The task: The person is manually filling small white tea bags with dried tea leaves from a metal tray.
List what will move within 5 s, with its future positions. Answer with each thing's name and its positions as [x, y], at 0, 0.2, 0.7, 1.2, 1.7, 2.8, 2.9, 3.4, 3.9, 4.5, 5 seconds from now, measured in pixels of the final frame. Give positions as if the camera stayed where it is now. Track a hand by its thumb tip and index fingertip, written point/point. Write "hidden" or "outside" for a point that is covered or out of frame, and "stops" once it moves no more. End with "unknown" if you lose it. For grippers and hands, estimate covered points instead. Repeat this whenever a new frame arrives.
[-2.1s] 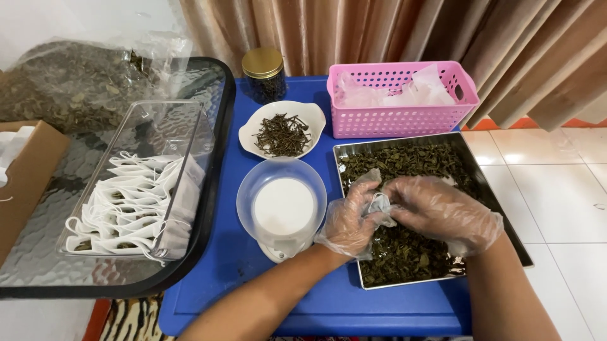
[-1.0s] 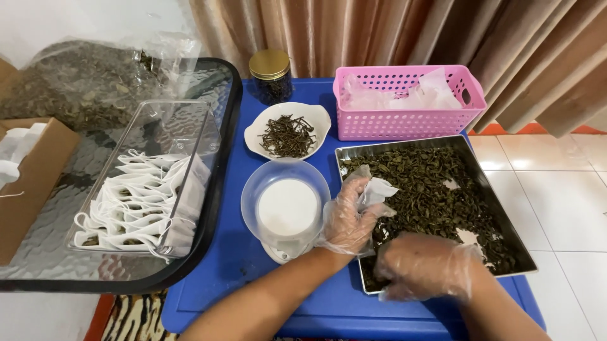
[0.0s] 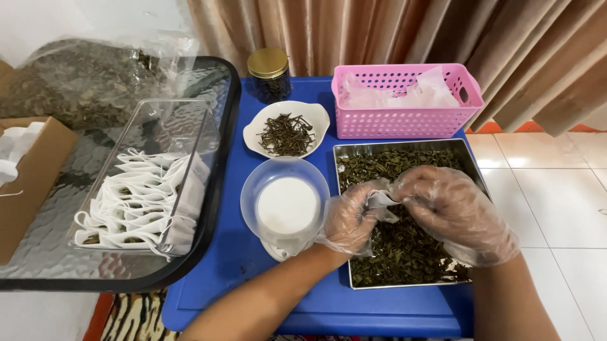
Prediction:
left hand: [381, 202]/[386, 184] [377, 203]/[386, 184] [380, 202]/[382, 184] [386, 208]/[381, 186] [389, 209]/[383, 189] [390, 205]/[376, 187] [388, 204]/[380, 193] [395, 209]/[385, 194] [398, 211]/[385, 199] [389, 209]/[379, 193] [372, 204]/[376, 192]
right hand: [406, 198]/[393, 200] [398, 201]/[386, 193] [391, 207]/[383, 200] [385, 203]/[396, 214] [396, 188]/[405, 209] [390, 192]/[386, 195] [396, 189]/[392, 191] [393, 191]/[387, 195] [384, 202]/[385, 207] [381, 201]/[384, 206] [396, 193]/[392, 196]

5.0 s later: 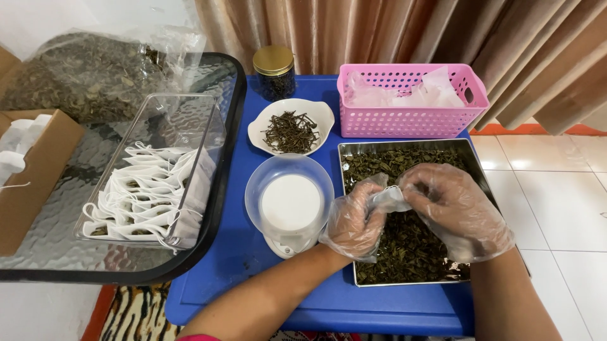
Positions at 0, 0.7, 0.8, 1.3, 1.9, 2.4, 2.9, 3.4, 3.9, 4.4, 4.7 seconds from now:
white tea bag: [389, 199] [384, 188] [385, 187] [383, 198] [407, 165] [342, 177] [341, 166] hidden hidden hidden hidden
left hand: [378, 203]/[382, 190] [386, 202]/[376, 184] [384, 201]/[376, 182] [400, 210]/[389, 191] [413, 266]/[414, 256] [428, 324]/[407, 287] [427, 317]/[419, 291] [442, 294]/[458, 269] [432, 289]/[450, 265] [436, 298]/[455, 272] [433, 302]/[455, 276]
right hand: [402, 191]/[398, 194] [419, 171]/[418, 166] [423, 169]/[417, 158] [384, 208]/[377, 207] [424, 163]/[430, 155] [364, 174]/[360, 175] [344, 151]/[340, 148] [332, 250]/[312, 239] [335, 253]/[301, 250] [326, 249]/[297, 250] [331, 245]/[329, 245]

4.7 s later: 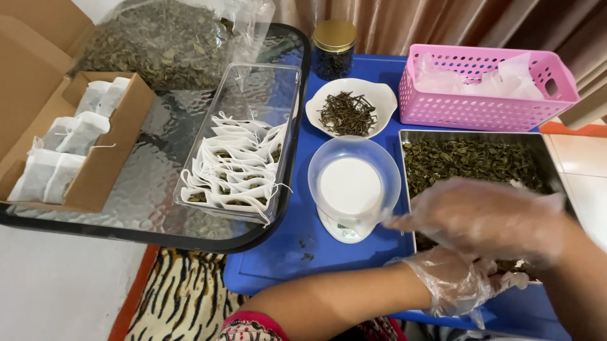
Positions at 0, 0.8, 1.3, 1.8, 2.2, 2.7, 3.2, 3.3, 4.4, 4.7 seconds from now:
white tea bag: hidden [397, 156] [404, 153] [392, 165] [354, 181] [354, 181] [354, 181] [354, 181] [353, 186] [342, 187]
left hand: [490, 301]/[516, 278] [476, 299]/[485, 288] [464, 297]/[467, 292] [459, 298]/[461, 291] [466, 294]/[457, 292] [464, 295]/[460, 291] [459, 294]/[458, 292] [457, 296]/[457, 291] [471, 309]/[505, 285] [477, 305]/[507, 284]
right hand: [408, 235]/[403, 234] [417, 160]/[411, 128] [426, 152]/[423, 131] [413, 163]/[407, 144] [424, 153]/[422, 133] [430, 151]/[424, 139] [432, 150]/[424, 138] [432, 150]/[424, 138] [375, 190]/[360, 186] [360, 188]/[354, 191]

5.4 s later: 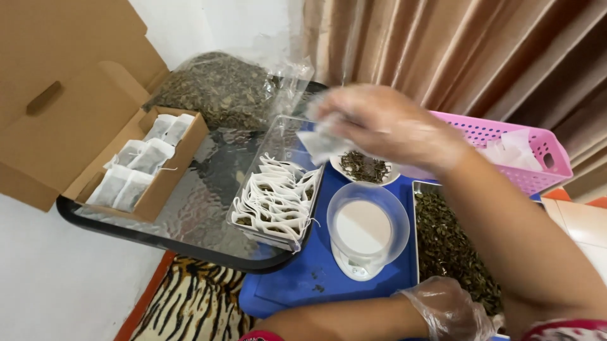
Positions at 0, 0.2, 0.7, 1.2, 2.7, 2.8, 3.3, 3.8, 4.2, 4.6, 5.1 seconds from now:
white tea bag: [322, 144] [312, 148] [294, 155] [282, 162] [283, 156] [283, 156] [278, 161] [285, 158] stops
left hand: [479, 330]/[498, 326] [463, 312]/[453, 314] [438, 340]/[449, 338] [321, 218]/[256, 178] [321, 239]/[250, 187] [323, 240]/[249, 187] [324, 241]/[249, 190] [321, 241]/[249, 194] [329, 311]/[301, 276] outside outside/[446, 334]
right hand: [325, 129]/[311, 122] [288, 129]/[275, 145] [267, 146]/[290, 147] [247, 142]/[279, 147] [250, 126]/[306, 157] [250, 124]/[304, 158] [246, 139]/[305, 159] [256, 123]/[294, 149] [321, 99]/[327, 117] [493, 204]/[481, 212] [473, 296]/[471, 253]

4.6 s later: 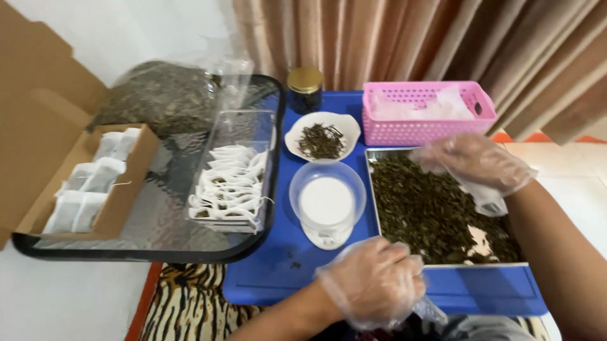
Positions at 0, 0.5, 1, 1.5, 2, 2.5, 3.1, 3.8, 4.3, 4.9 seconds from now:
white tea bag: hidden hidden hidden hidden hidden [451, 93] [458, 79] [421, 186] [410, 185] [416, 180]
left hand: [421, 283]/[406, 288] [429, 282]/[411, 277] [449, 283]/[454, 247] [449, 258]/[443, 226] [437, 252]/[437, 219] [439, 251]/[434, 212] [441, 247]/[437, 206] [428, 203]/[416, 183] [411, 212]/[409, 209] [415, 194]/[411, 185]
right hand: [417, 153]/[413, 163] [427, 239]/[421, 203] [439, 239]/[434, 202] [447, 196]/[435, 187] [470, 95]/[463, 96] [441, 96]/[460, 110] [476, 83]/[470, 89] [417, 176]/[409, 173] [414, 181]/[410, 184] [410, 185]/[411, 186]

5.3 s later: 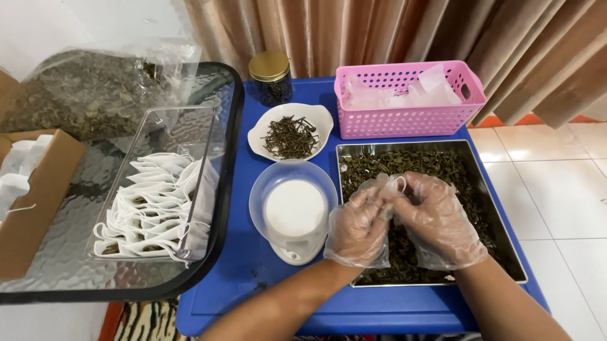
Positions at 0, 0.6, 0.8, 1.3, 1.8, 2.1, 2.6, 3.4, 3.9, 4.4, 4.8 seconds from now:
white tea bag: [394, 187] [392, 187] [393, 187] [390, 185] [386, 195] [389, 204] [399, 216] [397, 220] [397, 217] hidden hidden
left hand: [393, 206]/[390, 191] [395, 206]/[384, 184] [391, 207]/[383, 190] [383, 196]/[381, 205] [388, 202]/[380, 213] [396, 207]/[386, 219] [399, 219]/[389, 221] [400, 235]/[396, 204] [397, 225]/[389, 193] [431, 264]/[456, 243] [431, 297]/[433, 273]
right hand: [383, 193]/[383, 198] [391, 186]/[391, 198] [386, 189]/[385, 201] [384, 193]/[387, 205] [387, 203]/[380, 202] [392, 209]/[389, 210] [387, 218]/[393, 219] [394, 223]/[395, 225] [401, 224]/[390, 218] [445, 176]/[430, 175] [406, 230]/[382, 199]

